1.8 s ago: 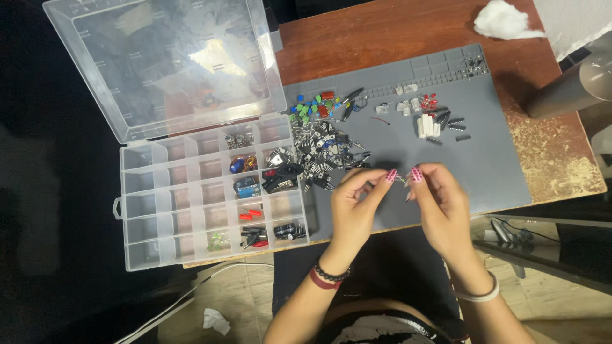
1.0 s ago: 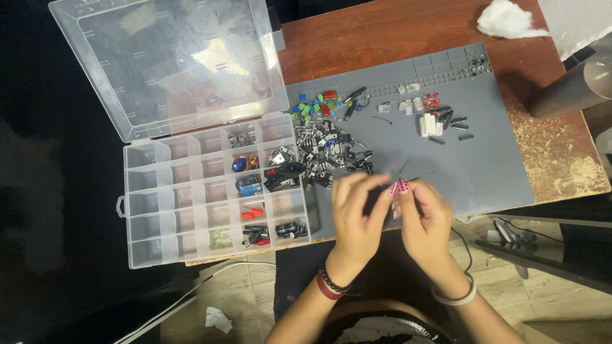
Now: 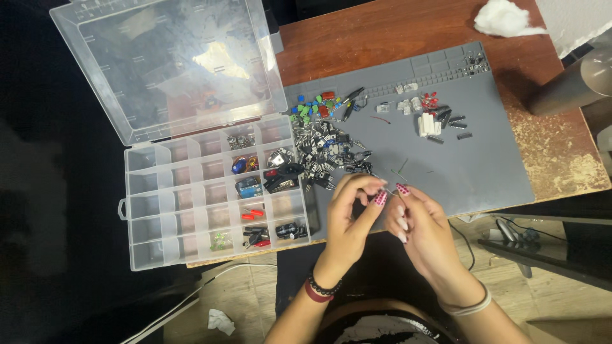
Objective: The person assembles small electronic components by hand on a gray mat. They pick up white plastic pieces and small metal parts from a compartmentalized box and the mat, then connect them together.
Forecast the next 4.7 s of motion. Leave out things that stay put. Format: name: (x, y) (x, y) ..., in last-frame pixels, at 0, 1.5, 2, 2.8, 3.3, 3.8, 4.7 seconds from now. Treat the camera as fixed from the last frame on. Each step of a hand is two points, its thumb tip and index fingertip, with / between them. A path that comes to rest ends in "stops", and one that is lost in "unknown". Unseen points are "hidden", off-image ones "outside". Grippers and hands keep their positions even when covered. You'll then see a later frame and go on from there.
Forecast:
small green LED with wire leads: (392, 193) (385, 200) (388, 201) (388, 219) (373, 211) (358, 218) (218, 242)
left hand: (382, 196)/(384, 183) (384, 199)/(385, 196) (363, 193)/(376, 191) (382, 216)/(391, 212) (360, 203)/(373, 200) (350, 218)/(359, 217) (210, 247)/(211, 238)
right hand: (400, 187)/(399, 211) (393, 204)/(378, 208) (400, 202)/(389, 213) (383, 212)/(389, 227) (377, 214)/(388, 229) (358, 219)/(369, 235) (391, 208)/(387, 219)

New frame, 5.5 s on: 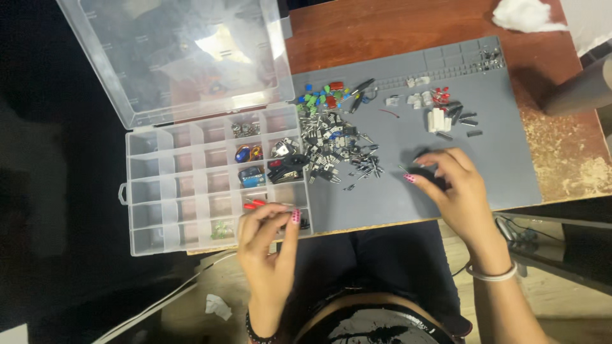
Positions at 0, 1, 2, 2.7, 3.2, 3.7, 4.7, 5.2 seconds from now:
small green LED with wire leads: hidden hidden (392, 186) (390, 179) (387, 195) (382, 194) (385, 192) (393, 185)
left hand: (294, 219)/(295, 214) (371, 205)/(376, 203) (381, 201)/(382, 197) (387, 189)/(390, 183) (378, 205)/(381, 207) (377, 201)/(378, 206) (378, 198)/(375, 209) (348, 188)/(357, 189)
right hand: (412, 179)/(417, 165) (404, 183)/(407, 178) (391, 188)/(398, 185) (394, 175)/(388, 175) (393, 189)/(394, 208) (390, 193)/(385, 207) (392, 194)/(384, 203) (398, 187)/(395, 212)

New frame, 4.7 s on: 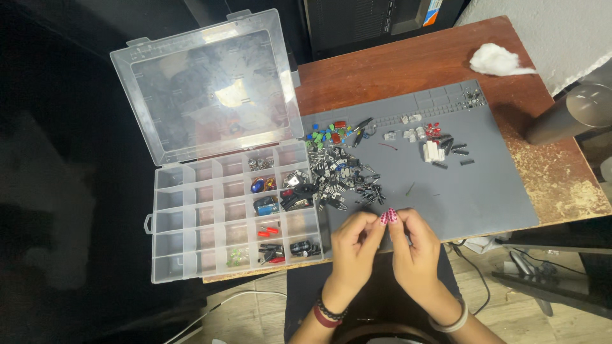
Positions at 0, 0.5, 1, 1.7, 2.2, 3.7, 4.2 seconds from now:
small green LED with wire leads: (388, 217) (396, 211) (385, 224) (389, 226) (383, 221) (376, 228) (351, 230)
left hand: (382, 221)/(380, 232) (355, 213)/(363, 215) (380, 222)/(384, 225) (383, 222)/(391, 214) (381, 221)/(386, 212) (368, 231)/(375, 231) (349, 243)/(349, 233)
right hand: (395, 218)/(388, 227) (400, 211)/(399, 234) (383, 219)/(383, 232) (382, 220)/(394, 237) (381, 219)/(394, 235) (370, 228)/(373, 246) (358, 229)/(363, 243)

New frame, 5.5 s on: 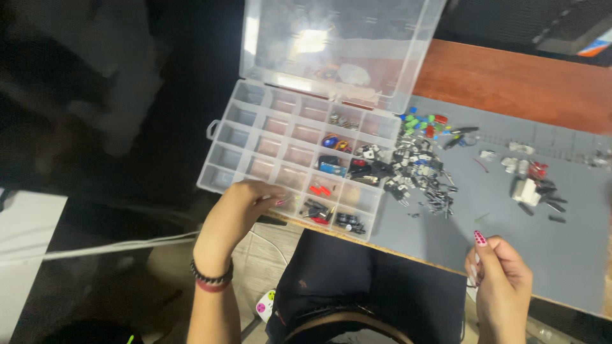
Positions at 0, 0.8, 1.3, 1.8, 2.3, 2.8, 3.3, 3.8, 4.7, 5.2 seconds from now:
small green LED with wire leads: (481, 218) hidden hidden (477, 222) (461, 228) (462, 240) (457, 255) (454, 245) (460, 226) (464, 223)
left hand: (281, 203)/(287, 195) (446, 234)/(442, 233) (449, 235)/(444, 239) (449, 236)/(442, 239) (457, 234)/(463, 230) (460, 246)/(456, 257) (457, 261)/(451, 264) (457, 245)/(445, 262) (463, 236)/(477, 223) (449, 226)/(469, 218)
right hand: (480, 238)/(480, 265) (481, 234)/(490, 222) (483, 238)/(487, 231) (477, 230)/(480, 226) (478, 231)/(466, 228) (479, 240)/(473, 240) (465, 250)/(458, 270) (466, 247)/(449, 263) (460, 233)/(452, 247) (466, 232)/(456, 253)

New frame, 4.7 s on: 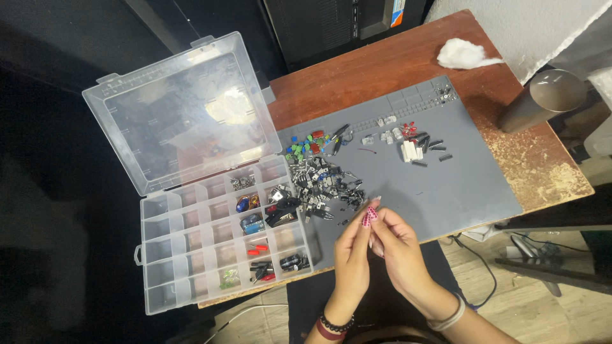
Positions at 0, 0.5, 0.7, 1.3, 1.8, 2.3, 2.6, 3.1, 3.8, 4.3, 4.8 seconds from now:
small green LED with wire leads: (370, 211) (372, 207) (373, 208) (382, 234) (384, 234) (370, 223) (387, 228) (363, 226) (332, 245) (217, 278) (224, 280)
left hand: (368, 221)/(376, 203) (354, 220)/(366, 204) (365, 227)/(373, 214) (375, 234)/(383, 231) (378, 235)/(387, 227) (366, 224)/(381, 226) (384, 237)/(387, 226) (353, 232)/(336, 217) (324, 264)/(320, 255) (217, 284)/(216, 277) (216, 285)/(222, 278)
right hand: (373, 217)/(373, 233) (376, 213)/(379, 235) (378, 214)/(378, 234) (375, 226)/(386, 244) (376, 228)/(388, 242) (373, 224)/(389, 244) (383, 221)/(387, 238) (378, 228)/(376, 217) (345, 243)/(338, 245) (361, 223)/(361, 225) (363, 230)/(364, 235)

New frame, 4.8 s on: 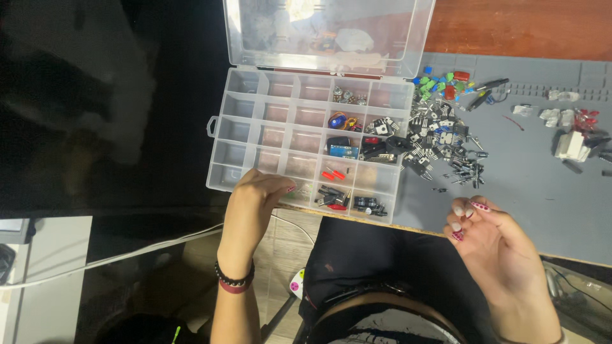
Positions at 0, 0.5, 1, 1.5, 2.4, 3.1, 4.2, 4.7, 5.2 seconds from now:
white rectangular ceramic resistor: (574, 144) (574, 144) (574, 144) (570, 154) (461, 210) (469, 222) (463, 234) (461, 228) (461, 243)
left hand: (287, 190)/(294, 186) (423, 248)/(426, 245) (494, 205)/(501, 202) (481, 198)/(496, 188) (455, 215)/(456, 212) (467, 228)/(469, 219) (464, 238)/(467, 234) (464, 234)/(469, 227) (464, 244)/(478, 243)
right hand: (479, 209)/(480, 215) (586, 194)/(571, 206) (578, 162)/outside (563, 171)/outside (473, 233)/(498, 200) (527, 223)/(495, 213) (497, 208)/(482, 221) (518, 211)/(490, 216) (493, 229)/(490, 229)

